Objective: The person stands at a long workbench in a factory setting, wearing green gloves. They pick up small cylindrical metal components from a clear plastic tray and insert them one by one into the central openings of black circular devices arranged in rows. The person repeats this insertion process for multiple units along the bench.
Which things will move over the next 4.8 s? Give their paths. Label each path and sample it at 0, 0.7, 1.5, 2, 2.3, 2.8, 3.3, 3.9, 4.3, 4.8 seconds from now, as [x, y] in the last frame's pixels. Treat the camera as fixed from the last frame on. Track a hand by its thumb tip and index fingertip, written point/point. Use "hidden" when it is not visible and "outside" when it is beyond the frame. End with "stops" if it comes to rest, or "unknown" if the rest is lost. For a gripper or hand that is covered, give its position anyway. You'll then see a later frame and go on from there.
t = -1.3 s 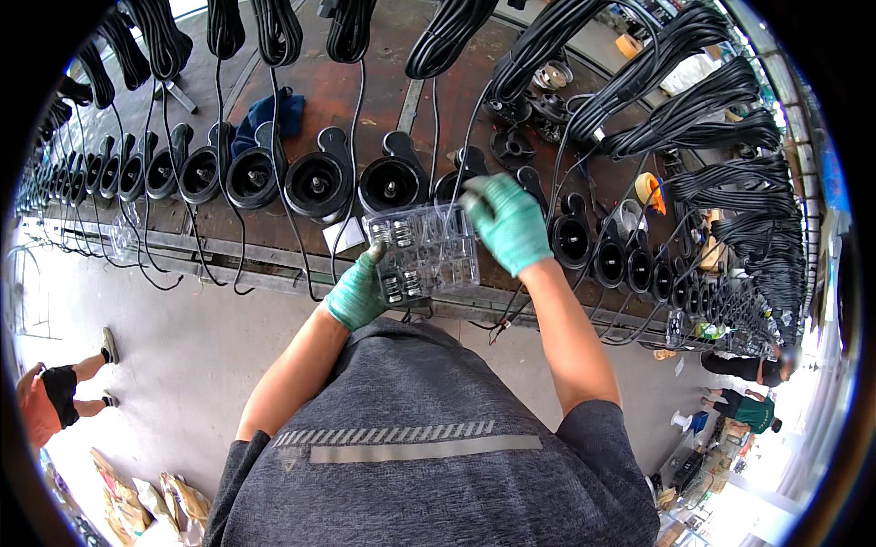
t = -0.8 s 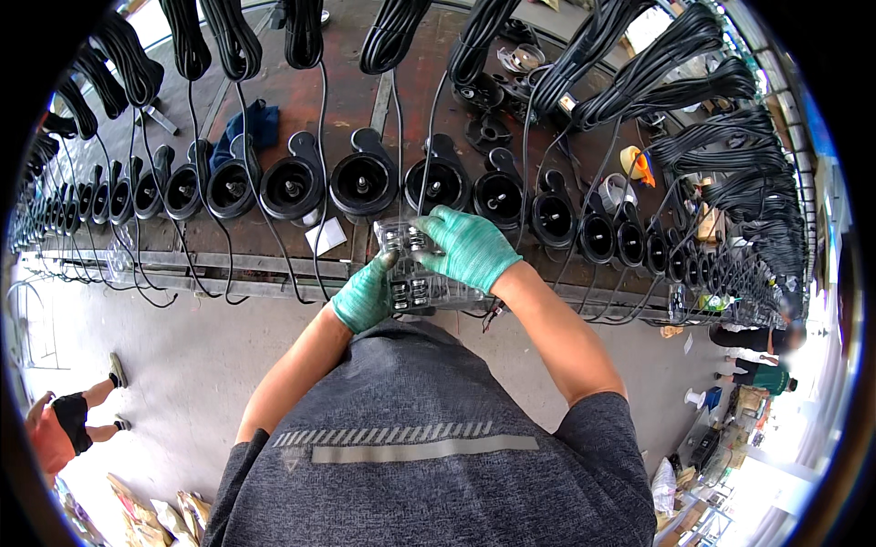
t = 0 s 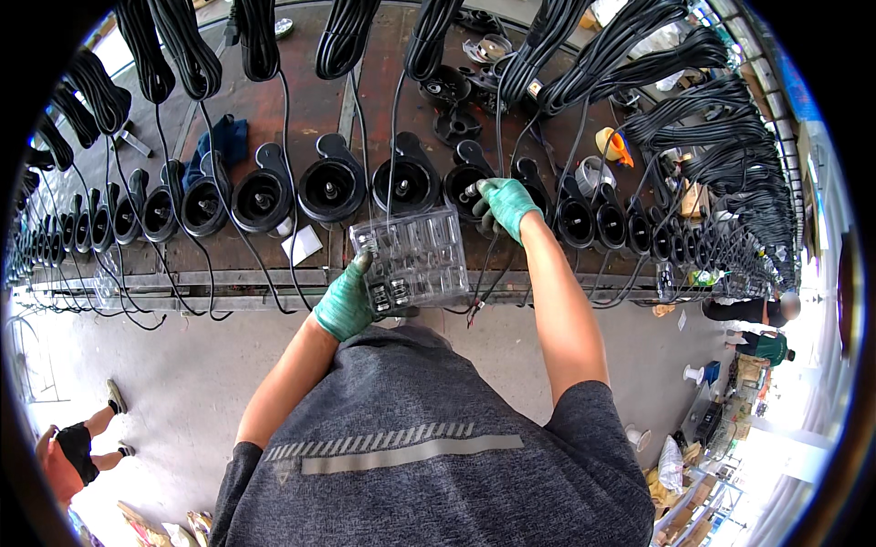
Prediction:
clear plastic tray: [411, 258] [446, 246] [474, 266] [473, 259] [477, 249] [482, 235] [501, 227] [550, 247] [561, 251] [532, 237]
small cylindrical metal component: [365, 243] [406, 229] [465, 249] [545, 203] [526, 204] hidden hidden hidden hidden hidden
small cylindrical metal component: [400, 291] [430, 278] [475, 294] [463, 289] [463, 280] [472, 266] [497, 256] [547, 274] [559, 272] [579, 220]
small cylindrical metal component: [381, 297] [412, 282] [458, 298] [446, 290] [445, 282] [453, 270] [481, 261] [536, 281] [548, 282] [516, 280]
left hand: [364, 248]/[404, 248] [395, 235]/[433, 230] [461, 279]/[458, 245] [450, 274]/[455, 236] [447, 261]/[458, 234] [453, 244]/[463, 224] [482, 232]/[486, 219] [533, 254]/[538, 247] [559, 271]/[547, 248] [519, 268]/[510, 244]
right hand: [476, 182]/[471, 196] [467, 192]/[466, 190] [461, 263]/[456, 231] [535, 204]/[533, 206] [527, 202]/[520, 208] [523, 211]/[524, 205] [542, 238]/[543, 218] [564, 288]/[552, 262] [567, 288]/[556, 262] [579, 222]/[574, 223]

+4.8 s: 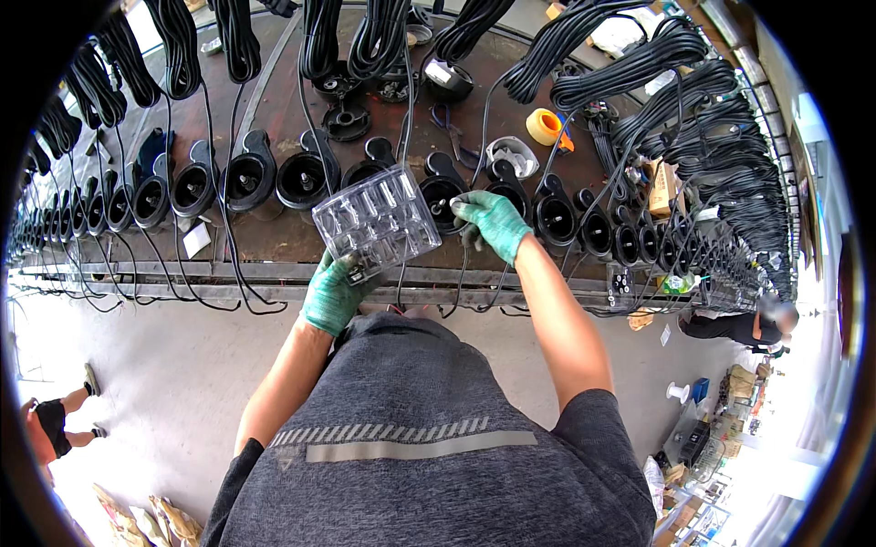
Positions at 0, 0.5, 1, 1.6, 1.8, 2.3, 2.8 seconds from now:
clear plastic tray: [376, 223] [392, 215] [406, 214] [423, 228] [440, 227] [439, 231] [450, 242]
small cylindrical metal component: [356, 272] [367, 265] [378, 260] [398, 261] [415, 260] [516, 208] [494, 204]
left hand: [353, 257]/[355, 233] [363, 249]/[369, 224] [369, 235]/[382, 217] [384, 233]/[407, 234] [396, 233]/[420, 233] [403, 253]/[416, 242] [412, 260]/[422, 246]
right hand: [453, 204]/[453, 207] [445, 199]/[450, 192] [453, 199]/[450, 193] [402, 281]/[402, 245] [419, 283]/[415, 245] [512, 207]/[510, 213] [497, 202]/[493, 203]

